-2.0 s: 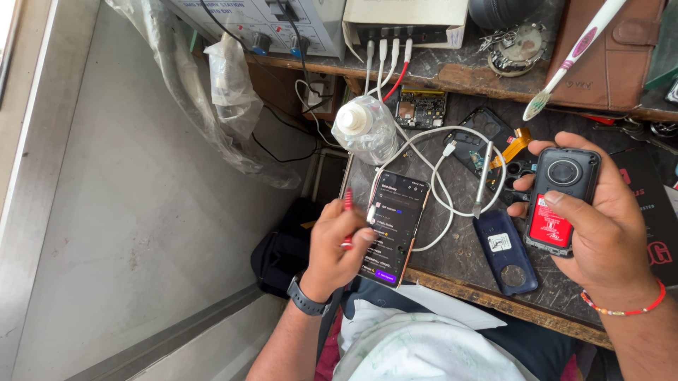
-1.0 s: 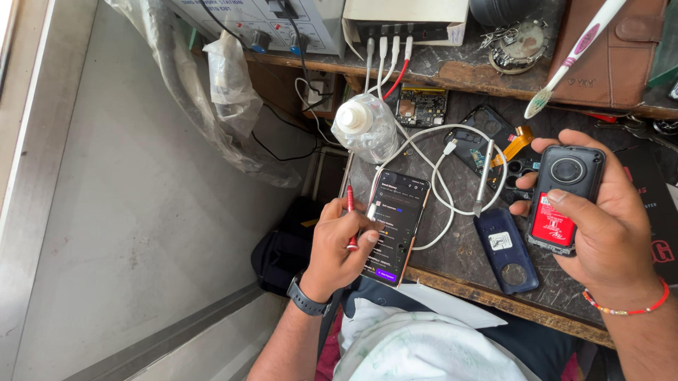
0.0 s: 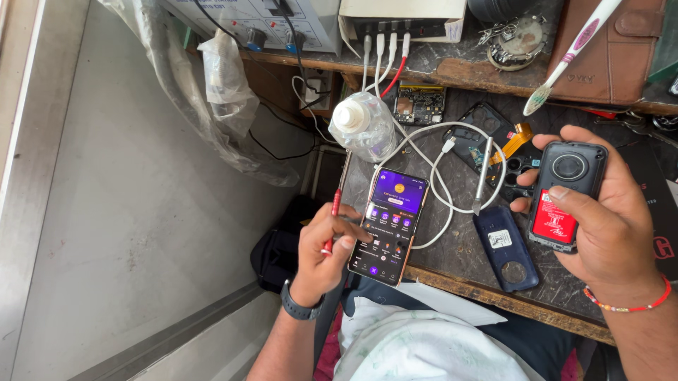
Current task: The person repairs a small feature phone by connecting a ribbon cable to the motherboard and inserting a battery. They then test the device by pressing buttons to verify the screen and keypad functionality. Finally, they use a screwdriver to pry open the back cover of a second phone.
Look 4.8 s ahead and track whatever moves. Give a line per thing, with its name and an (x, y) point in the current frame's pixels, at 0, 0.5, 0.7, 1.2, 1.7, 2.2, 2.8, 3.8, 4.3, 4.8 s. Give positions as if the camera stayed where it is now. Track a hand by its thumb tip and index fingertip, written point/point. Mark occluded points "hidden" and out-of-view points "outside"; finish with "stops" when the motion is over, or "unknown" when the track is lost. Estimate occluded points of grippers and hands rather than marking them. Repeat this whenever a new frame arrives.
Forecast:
small red screwdriver: (334, 216) (372, 262) (354, 257) (323, 227) (351, 220) (332, 212) (340, 215) (343, 217) (367, 235) (345, 231)
left hand: (356, 235)/(359, 238) (397, 297)/(388, 280) (381, 287)/(377, 277) (354, 253)/(354, 237) (379, 250)/(372, 226) (358, 245)/(357, 224) (376, 289)/(369, 226) (375, 257)/(363, 240) (385, 265)/(386, 256) (372, 256)/(372, 248)

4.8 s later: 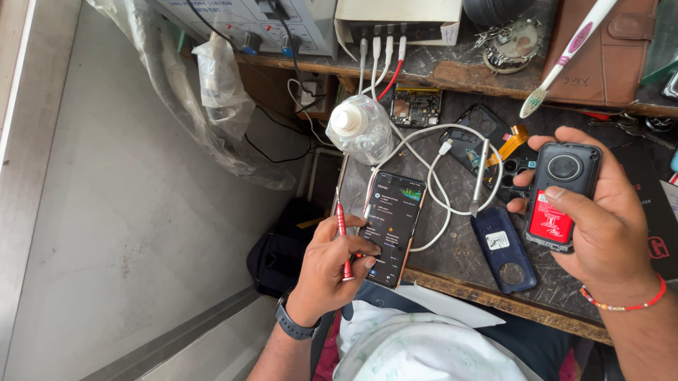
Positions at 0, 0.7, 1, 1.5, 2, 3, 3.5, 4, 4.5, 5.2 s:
small red screwdriver: (343, 234) (338, 232) (329, 230) (323, 221) (324, 221) (327, 229) (342, 229) stops
left hand: (370, 259)/(370, 251) (364, 257)/(365, 251) (357, 250)/(354, 246) (356, 242)/(351, 231) (364, 271)/(350, 223) (358, 255)/(354, 249) (373, 289)/(371, 241) (371, 282)/(370, 238) (372, 279)/(370, 239) (371, 273)/(368, 238)

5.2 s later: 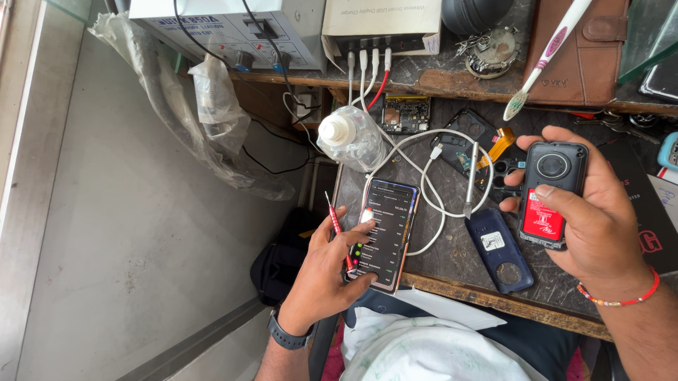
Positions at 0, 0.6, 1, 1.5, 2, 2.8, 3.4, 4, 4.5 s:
black feature phone with red battery: (551, 194) (551, 196) (553, 198) (556, 199) (561, 199) (578, 183) (571, 190) (527, 221) (519, 201)
small red screwdriver: (339, 234) (347, 241) (346, 234) (358, 233) (408, 264) (468, 213) (465, 195) (488, 194) (498, 179)
left hand: (369, 276)/(364, 241) (379, 266)/(375, 251) (394, 270)/(375, 232) (410, 271)/(383, 237) (420, 287)/(427, 259) (492, 232)/(488, 218) (459, 197)/(448, 186) (484, 198)/(460, 199) (505, 199)/(492, 179)
right hand: (542, 191)/(546, 133) (541, 193)/(547, 134) (543, 195)/(549, 136) (543, 196)/(549, 137) (553, 198)/(555, 138) (574, 184)/(587, 129) (557, 194)/(548, 142) (506, 221)/(498, 183) (497, 197)/(498, 158)

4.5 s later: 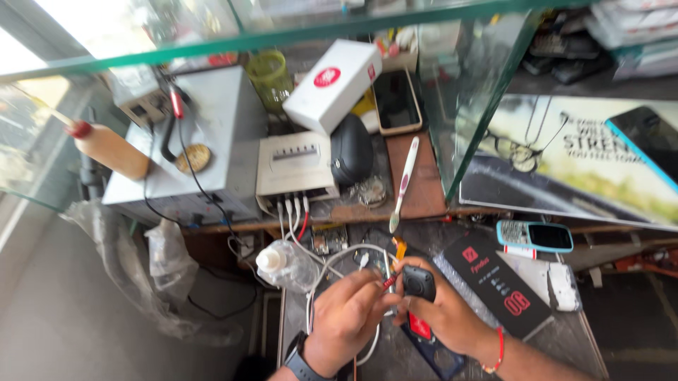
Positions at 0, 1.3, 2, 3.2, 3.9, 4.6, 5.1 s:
black feature phone with red battery: (420, 298) (416, 304) (417, 307) (434, 288) (456, 267) (447, 272) (442, 271)
small red screwdriver: (383, 285) (377, 297) (385, 291) (363, 272) (396, 314) (386, 312) (396, 311)
left hand: (395, 298)/(377, 286) (385, 297)/(384, 285) (392, 294)/(385, 278) (374, 280)/(352, 243) (402, 327)/(413, 292) (400, 323)/(410, 287) (393, 321)/(400, 312)
right hand: (404, 299)/(397, 269) (401, 304)/(392, 275) (402, 306)/(391, 276) (421, 287)/(411, 258) (446, 259)/(442, 244) (434, 267)/(425, 264) (432, 266)/(426, 237)

